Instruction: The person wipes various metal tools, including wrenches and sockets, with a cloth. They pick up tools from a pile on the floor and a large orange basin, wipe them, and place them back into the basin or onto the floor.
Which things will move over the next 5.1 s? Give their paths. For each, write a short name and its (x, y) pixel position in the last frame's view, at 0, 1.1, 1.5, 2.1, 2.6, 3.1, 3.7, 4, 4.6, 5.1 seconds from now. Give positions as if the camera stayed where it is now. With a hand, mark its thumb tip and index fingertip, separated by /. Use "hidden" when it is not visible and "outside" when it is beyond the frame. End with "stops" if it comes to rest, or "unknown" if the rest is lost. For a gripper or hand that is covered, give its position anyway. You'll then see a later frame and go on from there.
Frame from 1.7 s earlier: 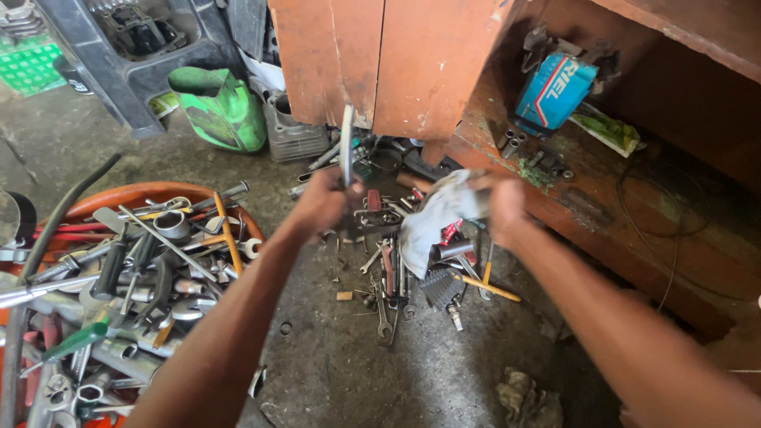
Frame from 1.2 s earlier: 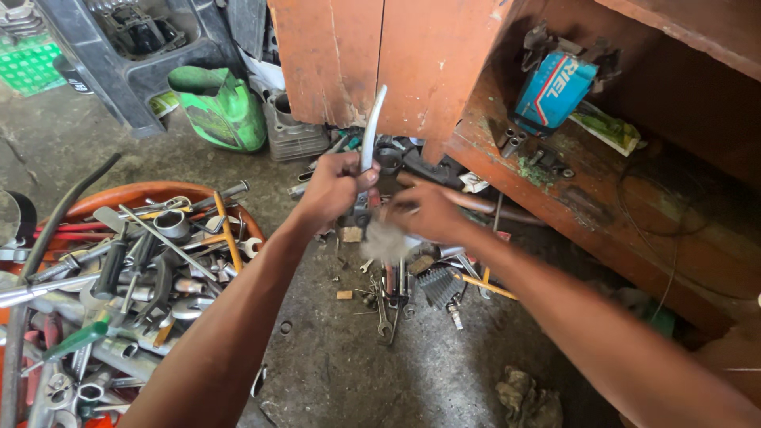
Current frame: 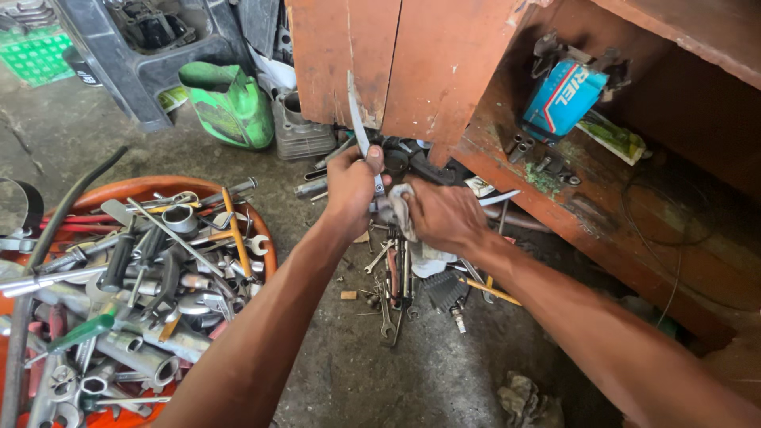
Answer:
long-handled metal pliers: (382, 203) (391, 206) (395, 208) (372, 207) (363, 211) (307, 216) (363, 219) (353, 218) (354, 233) (352, 223)
white-grey wiping cloth: (411, 228) (425, 250) (441, 232) (446, 229) (404, 241) (472, 218) (449, 266) (450, 245) (452, 267) (451, 267)
left hand: (379, 149)/(385, 154) (388, 158)/(392, 157) (389, 159)/(392, 157) (375, 150)/(380, 149) (356, 158)/(360, 148) (309, 171)/(317, 163) (358, 167)/(363, 162) (346, 162)/(353, 157) (424, 223)/(429, 194) (421, 218)/(412, 215)
right hand: (405, 199)/(413, 197) (415, 215)/(405, 189) (451, 212)/(428, 187) (457, 214)/(458, 209) (431, 221)/(415, 200) (483, 208)/(480, 199) (404, 230)/(414, 221) (440, 229)/(422, 182) (450, 238)/(437, 219) (444, 238)/(439, 216)

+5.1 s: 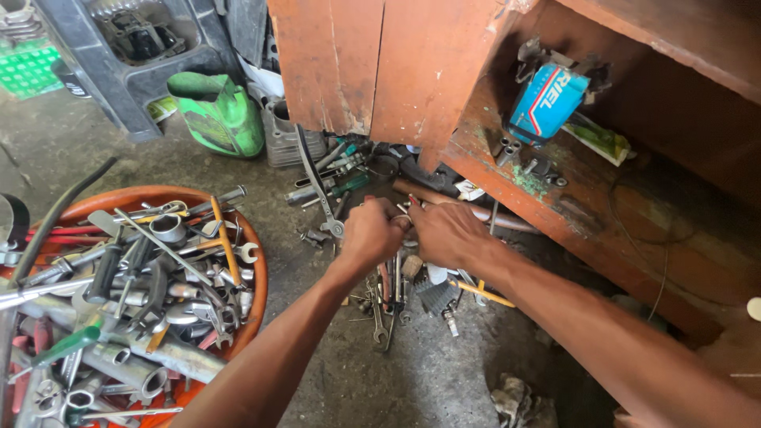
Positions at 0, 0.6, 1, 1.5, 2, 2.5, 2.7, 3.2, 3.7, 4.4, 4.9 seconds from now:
long-handled metal pliers: (335, 227) (334, 213) (333, 218) (350, 207) (353, 197) (337, 196) (362, 203) (352, 195) (355, 196) (359, 202) (366, 196)
white-grey wiping cloth: (434, 269) (402, 234) (395, 252) (405, 255) (378, 278) (374, 281) (386, 285) (388, 274) (387, 280) (387, 272) (384, 270)
left hand: (404, 221)/(396, 218) (350, 217)/(372, 227) (336, 228)/(339, 232) (351, 219)/(360, 230) (352, 215)/(365, 222) (341, 216)/(358, 215) (361, 218)/(377, 215) (348, 210)/(370, 214) (350, 212)/(372, 219) (353, 217)/(371, 225) (358, 211)/(376, 220)
right hand: (427, 240)/(422, 218) (397, 231)/(411, 228) (395, 220)/(398, 222) (393, 231)/(388, 220) (365, 256)/(370, 251) (358, 254)/(365, 254) (366, 231)/(375, 225) (373, 235)/(377, 232) (373, 244)/(375, 241) (375, 240)/(378, 231) (374, 236)/(374, 227)

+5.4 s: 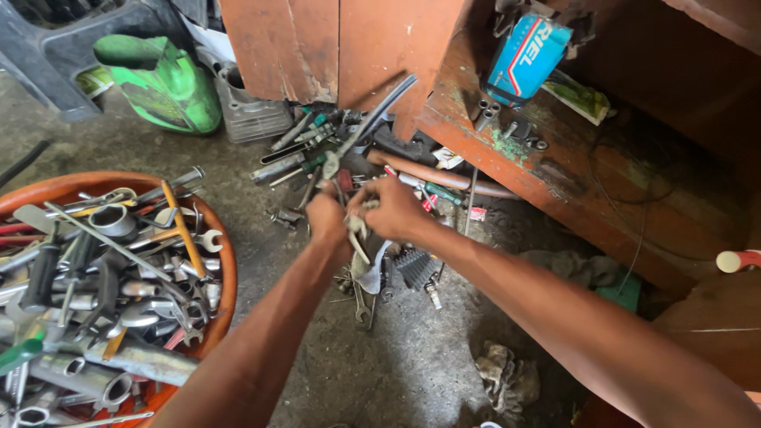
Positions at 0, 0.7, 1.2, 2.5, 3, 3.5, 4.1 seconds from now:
long-handled metal pliers: (331, 166) (317, 156) (314, 156) (367, 241) (380, 228) (366, 244) (396, 227)
white-grey wiping cloth: (366, 247) (369, 269) (366, 266) (506, 207) (500, 241) (459, 249) (435, 270)
left hand: (325, 181)/(344, 184) (316, 171)/(338, 179) (315, 173)/(335, 178) (378, 199)/(372, 228) (389, 209)/(380, 237) (379, 217)/(386, 230) (395, 214)/(379, 232)
right hand: (352, 215)/(354, 211) (357, 228)/(356, 223) (355, 228)/(354, 224) (389, 197)/(385, 186) (408, 185)/(403, 177) (394, 186)/(397, 187) (415, 183)/(423, 189)

